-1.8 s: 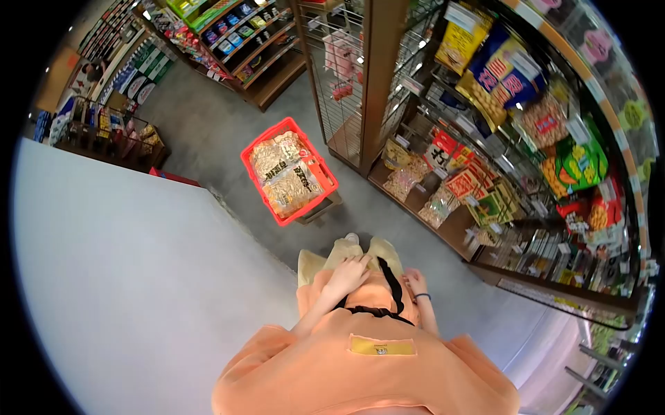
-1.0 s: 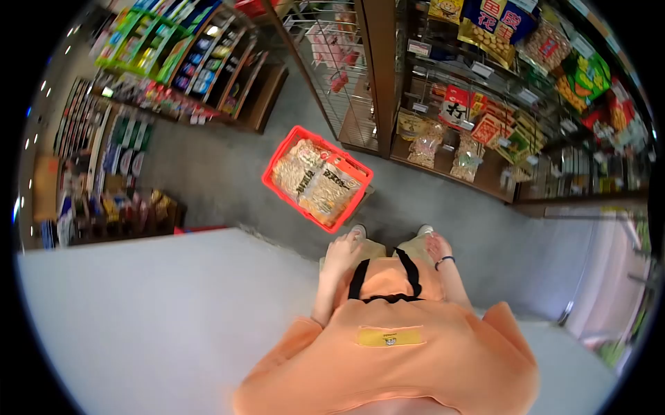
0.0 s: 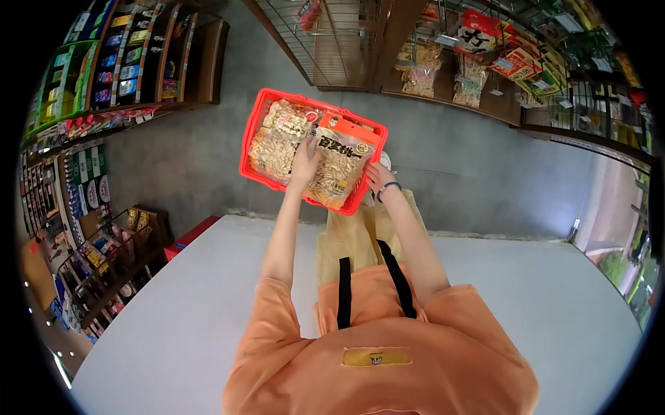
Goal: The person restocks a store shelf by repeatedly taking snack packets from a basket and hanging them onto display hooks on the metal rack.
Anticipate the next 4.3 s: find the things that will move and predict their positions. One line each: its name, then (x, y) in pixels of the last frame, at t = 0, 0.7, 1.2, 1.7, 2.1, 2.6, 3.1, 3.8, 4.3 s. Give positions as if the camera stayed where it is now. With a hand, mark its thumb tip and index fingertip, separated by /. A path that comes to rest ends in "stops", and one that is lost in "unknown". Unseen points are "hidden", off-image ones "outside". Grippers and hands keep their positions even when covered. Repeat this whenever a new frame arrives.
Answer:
clear sunflower seed packet with orange-red top: (340, 161) (338, 165) (350, 191) (414, 230) (467, 243) (509, 200) (518, 208) (467, 114) (443, 63)
left hand: (320, 150)/(309, 137) (320, 139)/(311, 150) (308, 184)/(308, 194) (384, 219)/(385, 220) (455, 234)/(454, 237) (497, 197)/(497, 192) (517, 201)/(513, 197) (451, 107)/(450, 104) (428, 61)/(426, 59)
right hand: (372, 160)/(369, 161) (364, 161)/(362, 163) (380, 185)/(381, 180) (445, 230)/(442, 232) (495, 250)/(490, 245) (535, 197)/(527, 195) (540, 209)/(535, 209) (486, 107)/(482, 107) (462, 55)/(462, 52)

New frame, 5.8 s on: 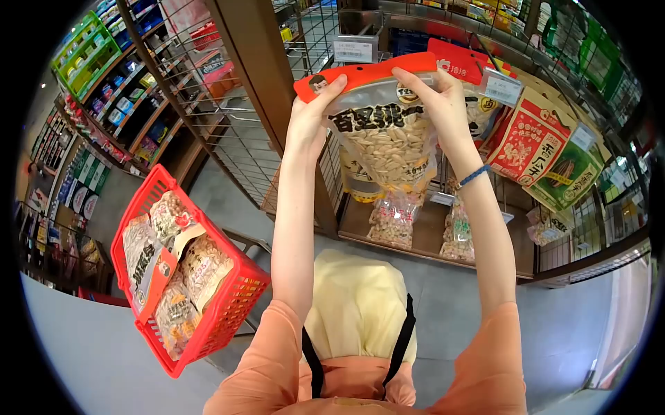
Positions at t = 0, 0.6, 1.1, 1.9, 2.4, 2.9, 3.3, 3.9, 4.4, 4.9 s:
clear sunflower seed packet with orange-red top: (384, 127) (383, 123) (387, 110) (381, 117) (383, 122) (381, 111) (385, 112) (389, 117) (388, 117) (389, 95)
left hand: (344, 81)/(342, 76) (347, 72)/(342, 67) (334, 61)/(327, 50) (333, 62)/(334, 55) (331, 64)/(338, 61) (328, 56)/(331, 47) (331, 63)/(331, 57) (333, 65)/(332, 60) (343, 65)/(339, 62) (350, 51)/(343, 45)
right hand: (402, 75)/(399, 68) (397, 64)/(399, 65) (391, 48)/(394, 45) (399, 53)/(401, 52) (375, 45)/(385, 46) (395, 41)/(400, 41) (381, 40)/(388, 38) (381, 45)/(388, 44) (391, 51)/(397, 50) (399, 43)/(412, 37)

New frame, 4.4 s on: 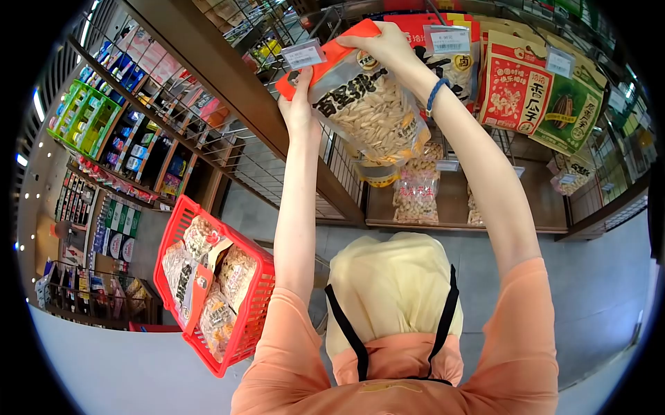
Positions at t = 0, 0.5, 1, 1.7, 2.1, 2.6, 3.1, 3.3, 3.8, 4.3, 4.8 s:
clear sunflower seed packet with orange-red top: (364, 102) (364, 81) (364, 75) (350, 84) (348, 74) (354, 85) stops
left hand: (306, 69)/(304, 67) (316, 53)/(309, 49) (317, 46)/(317, 43) (351, 102)/(327, 91) (347, 111)/(315, 99) (380, 246)/(373, 241) (384, 266)/(378, 258) (363, 292)/(357, 279) (238, 361)/(241, 350) unknown
right hand: (341, 43)/(349, 39) (351, 32)/(363, 22) (369, 23)/(367, 26) (365, 34)/(365, 26) (367, 38)/(356, 25) (403, 246)/(399, 230) (394, 214)/(392, 207) (315, 207)/(309, 207) (224, 271)/(228, 265) outside/(236, 409) outside

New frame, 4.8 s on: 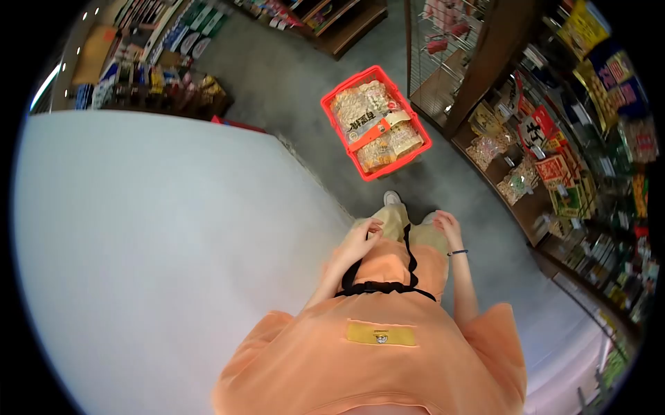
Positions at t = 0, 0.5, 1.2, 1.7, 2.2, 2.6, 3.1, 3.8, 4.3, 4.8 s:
clear sunflower seed packet with orange-red top: (357, 117) (357, 117) (360, 121) (357, 122) (343, 112) (345, 141) (356, 185) (436, 254) (450, 216) (469, 202)
left hand: (382, 233)/(383, 223) (354, 121)/(358, 115) (377, 120)/(387, 112) (372, 119)/(373, 116) (345, 91)/(350, 91) (331, 115)/(341, 110) (340, 159)/(350, 154) (433, 233)/(441, 228) (447, 188)/(455, 181) (467, 178)/(472, 176)
right hand: (441, 216)/(438, 212) (370, 176)/(367, 172) (353, 145)/(351, 145) (346, 138)/(349, 142) (350, 130)/(355, 128) (356, 155)/(358, 152) (365, 195)/(366, 195) (458, 276)/(455, 269) (477, 234)/(471, 228) (494, 208)/(490, 206)

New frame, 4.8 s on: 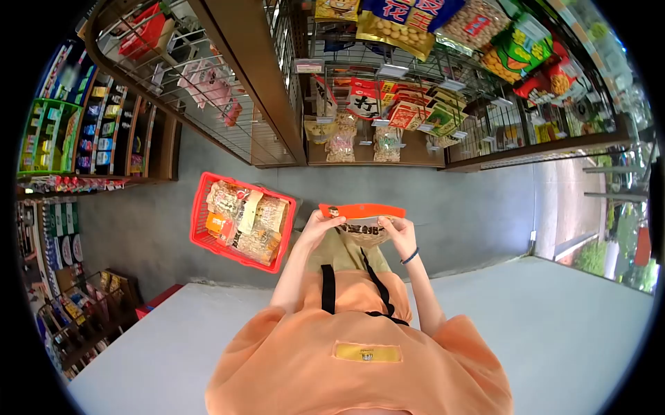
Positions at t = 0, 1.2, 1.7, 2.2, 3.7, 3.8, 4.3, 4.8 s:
clear sunflower seed packet with orange-red top: (362, 225) (338, 149) (335, 149) (334, 145) (337, 140) (337, 140) (337, 130) (333, 114)
left hand: (341, 218)/(344, 211) (317, 136)/(313, 131) (312, 132)/(308, 128) (312, 128)/(309, 126) (316, 115)/(310, 111) (316, 116)/(312, 114) (315, 104)/(310, 101) (311, 90)/(307, 86)
right hand: (383, 219)/(378, 218) (342, 137)/(341, 132) (337, 130)/(335, 124) (334, 119)/(333, 113) (335, 116)/(336, 110) (335, 115)/(336, 109) (335, 106)/(337, 101) (336, 88)/(340, 86)

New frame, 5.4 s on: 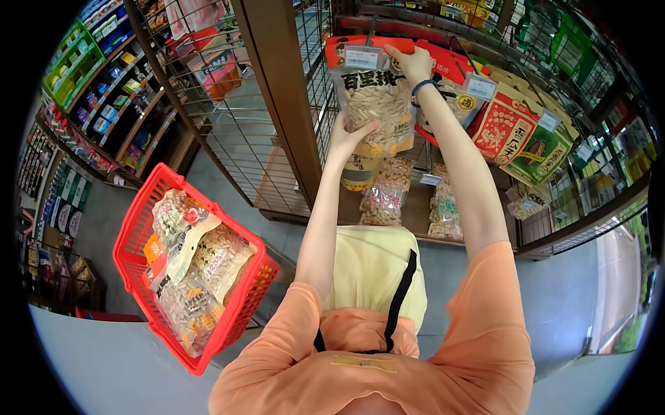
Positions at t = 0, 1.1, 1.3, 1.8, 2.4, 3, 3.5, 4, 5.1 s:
clear sunflower seed packet with orange-red top: (376, 95) (361, 90) (356, 83) (357, 92) (357, 92) (357, 92) (357, 92) (357, 92) hidden
left hand: (376, 124)/(360, 110) (353, 115)/(338, 107) (353, 117)/(338, 111) (367, 135)/(332, 134) (379, 321)/(380, 319) (222, 384)/(228, 375) (144, 380)/(148, 368) (139, 365)/(146, 355) (174, 206)/(185, 195)
right hand: (386, 46)/(396, 53) (392, 67)/(406, 84) (389, 66)/(398, 82) (394, 80)/(403, 86) (478, 339)/(465, 324) (479, 389)/(475, 380) outside (215, 395)/(213, 383) (164, 284)/(168, 279)

